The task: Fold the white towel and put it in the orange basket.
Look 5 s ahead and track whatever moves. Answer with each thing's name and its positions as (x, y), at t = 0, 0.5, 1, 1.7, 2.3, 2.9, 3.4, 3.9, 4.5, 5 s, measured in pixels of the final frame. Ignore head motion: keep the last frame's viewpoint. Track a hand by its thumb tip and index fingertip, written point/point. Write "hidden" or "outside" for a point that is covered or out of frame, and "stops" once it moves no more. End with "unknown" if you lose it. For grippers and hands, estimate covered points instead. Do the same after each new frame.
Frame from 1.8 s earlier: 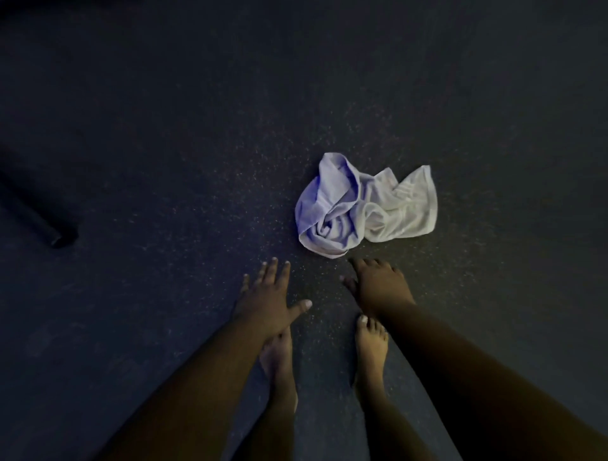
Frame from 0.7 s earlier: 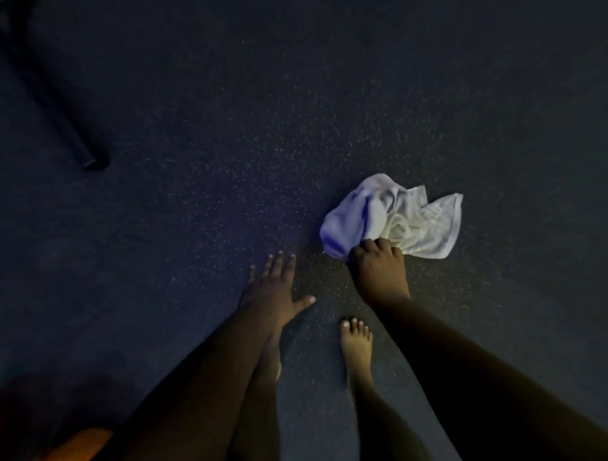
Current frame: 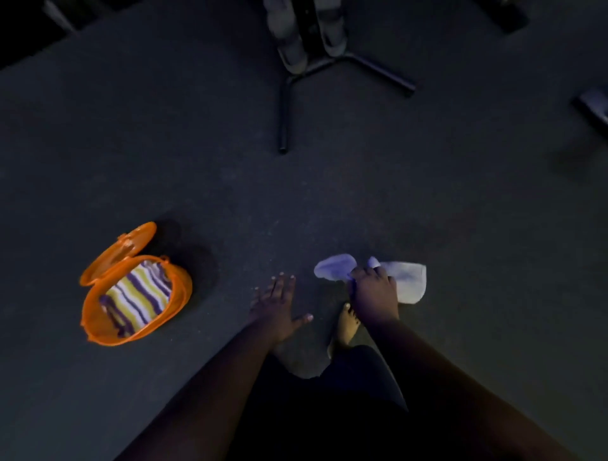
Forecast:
white towel: (391, 276) (153, 401) outside outside outside outside outside outside outside outside
left hand: (307, 315)/(285, 275) (117, 451)/(83, 403) outside outside outside outside outside outside outside outside
right hand: (348, 286)/(351, 282) (170, 392)/(178, 380) outside outside outside outside outside outside outside outside

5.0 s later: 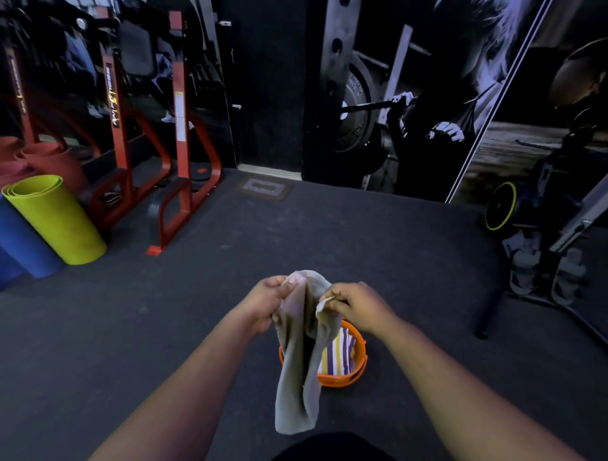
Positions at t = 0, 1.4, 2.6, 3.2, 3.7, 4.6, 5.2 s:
white towel: (302, 347) (303, 344) (313, 308) (320, 267) (327, 317) (325, 301) (329, 303)
left hand: (296, 284)/(305, 289) (301, 285)/(307, 282) (306, 284)/(301, 273) (305, 254)/(323, 269) (299, 268)/(304, 268) (294, 221)/(300, 225) (297, 250)/(296, 254)
right hand: (328, 304)/(322, 300) (308, 280)/(312, 283) (368, 245)/(376, 240) (340, 260)/(339, 258) (344, 260)/(347, 262) (383, 235)/(373, 244) (371, 257)/(371, 257)

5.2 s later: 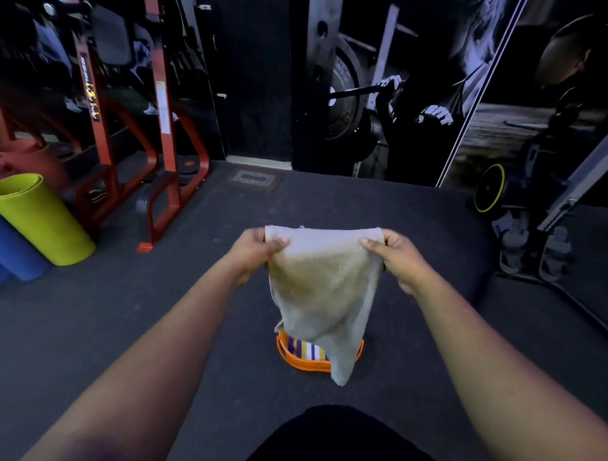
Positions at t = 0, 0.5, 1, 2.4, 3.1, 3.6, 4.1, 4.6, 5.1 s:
white towel: (323, 290) (325, 288) (325, 290) (319, 256) (296, 312) (318, 316) (324, 313) (319, 331) (318, 330)
left hand: (288, 238)/(288, 242) (282, 239)/(254, 212) (280, 247)/(266, 231) (292, 262)/(290, 255) (257, 272)/(241, 271) (290, 313)/(293, 302) (299, 304)/(305, 300) (296, 347)/(303, 339) (317, 329)/(310, 317)
right hand: (363, 241)/(363, 242) (370, 240)/(384, 231) (373, 254)/(381, 233) (355, 243)/(352, 244) (338, 298)/(345, 282) (341, 317)/(343, 305) (342, 309)/(341, 310) (340, 350)/(335, 350) (323, 327)/(328, 319)

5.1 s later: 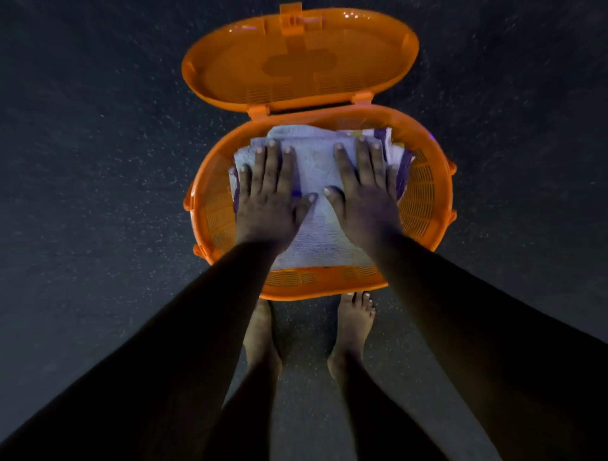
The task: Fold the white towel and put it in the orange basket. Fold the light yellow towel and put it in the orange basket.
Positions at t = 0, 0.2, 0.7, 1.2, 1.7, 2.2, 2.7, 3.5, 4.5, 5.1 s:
left hand: (310, 195)/(283, 153) (304, 189)/(278, 156) (306, 198)/(279, 155) outside/(300, 297) unknown
right hand: (330, 187)/(344, 149) (320, 177)/(334, 142) (322, 192)/(338, 150) outside/(541, 325) unknown

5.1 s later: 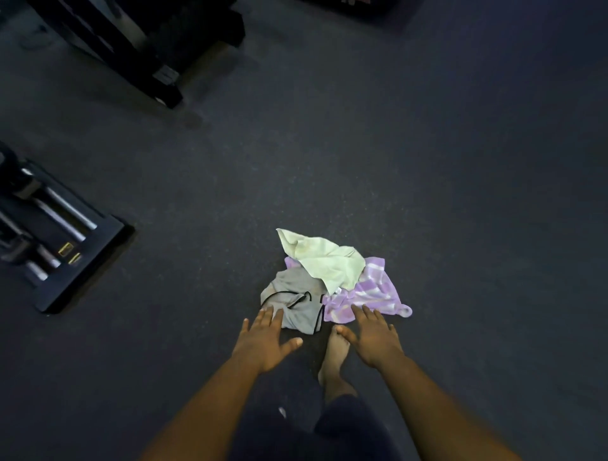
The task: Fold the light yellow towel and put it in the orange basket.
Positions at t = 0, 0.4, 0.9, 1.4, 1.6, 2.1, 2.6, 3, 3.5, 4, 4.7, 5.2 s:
light yellow towel: (326, 259) (326, 259) (323, 259) (333, 249) (343, 256) (386, 446) outside outside hidden hidden hidden hidden
left hand: (306, 329)/(281, 299) (316, 290)/(299, 278) (306, 299)/(300, 283) (320, 282)/(309, 262) (325, 288)/(325, 257) (364, 429)/(401, 368) outside unknown
right hand: (338, 322)/(353, 301) (332, 289)/(339, 286) (332, 295)/(331, 291) (355, 282)/(354, 279) (370, 296)/(373, 295) outside outside unknown

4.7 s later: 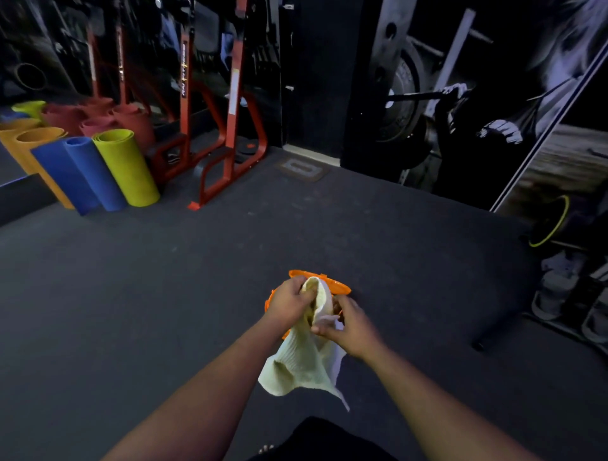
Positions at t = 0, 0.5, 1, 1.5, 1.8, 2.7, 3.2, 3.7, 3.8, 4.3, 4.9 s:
light yellow towel: (306, 352) (271, 316) (266, 300) (267, 300) (291, 300) (300, 293) (318, 295) (306, 292) (299, 290) (300, 277) (321, 242)
left hand: (315, 285)/(308, 298) (289, 260)/(283, 270) (265, 238)/(267, 249) (294, 252)/(282, 254) (292, 250)/(289, 252) (286, 250)/(285, 263) (307, 260)/(313, 260) (299, 253)/(303, 251) (291, 248)/(294, 251) (296, 250)/(291, 243) (296, 183)/(308, 190)
right hand: (311, 329)/(327, 310) (325, 264)/(321, 274) (314, 275)/(311, 277) (302, 272)/(296, 267) (309, 250)/(311, 253) (339, 268)/(328, 262) (315, 254)/(329, 262) (319, 258)/(335, 260) (328, 260)/(341, 260) (348, 250)/(354, 249) (339, 236)/(342, 238)

